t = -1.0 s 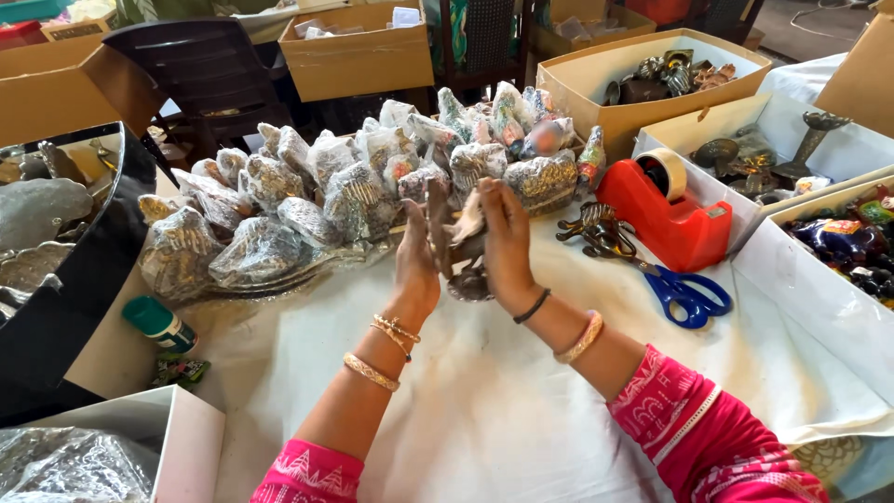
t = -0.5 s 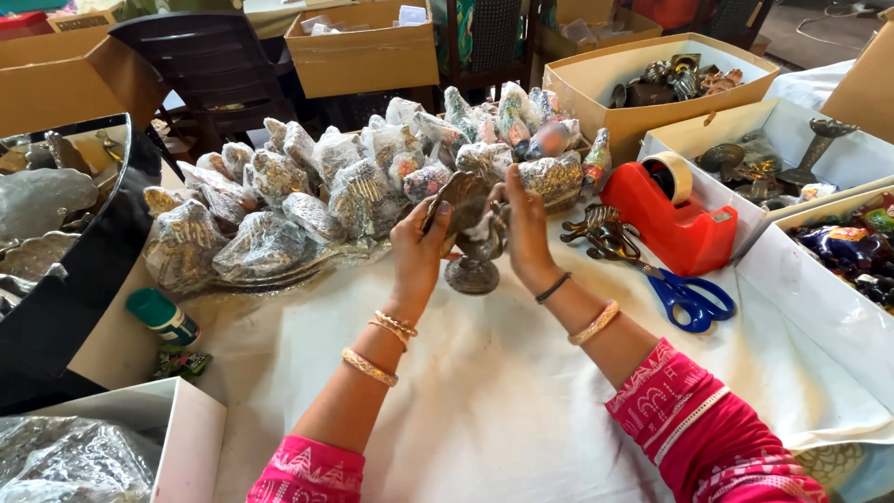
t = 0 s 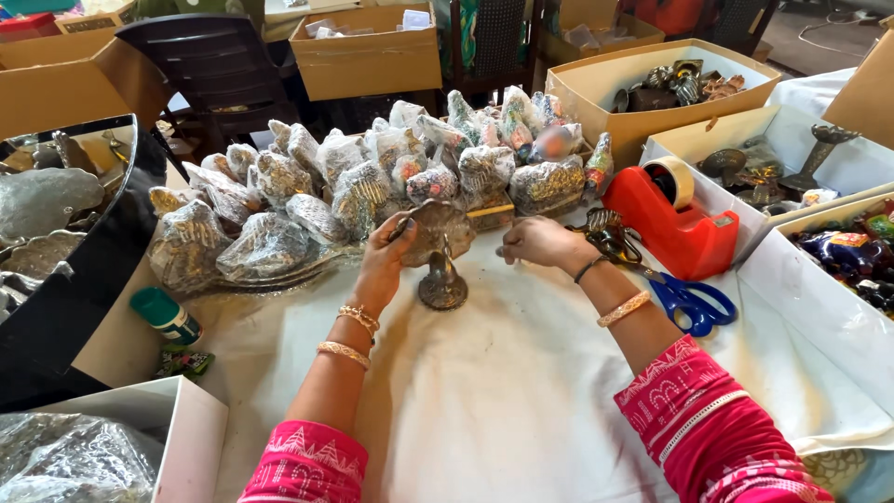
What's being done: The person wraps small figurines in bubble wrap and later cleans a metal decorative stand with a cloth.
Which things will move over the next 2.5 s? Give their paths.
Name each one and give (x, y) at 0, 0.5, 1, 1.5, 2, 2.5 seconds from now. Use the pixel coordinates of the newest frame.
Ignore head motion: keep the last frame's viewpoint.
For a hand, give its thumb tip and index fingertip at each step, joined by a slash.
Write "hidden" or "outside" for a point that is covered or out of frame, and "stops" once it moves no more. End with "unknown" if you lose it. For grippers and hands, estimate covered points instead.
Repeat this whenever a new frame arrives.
small cream cleaning cloth: (514, 249) (533, 253) stops
left hand: (411, 224)/(418, 218) (379, 202)/(390, 198) (552, 350)/(550, 308) (607, 498)/(657, 464) (608, 494)/(668, 467) (610, 467)/(672, 444)
right hand: (501, 247)/(511, 255) (508, 239)/(509, 226) (512, 242)/(518, 230) (581, 183)/(589, 177) outside outside

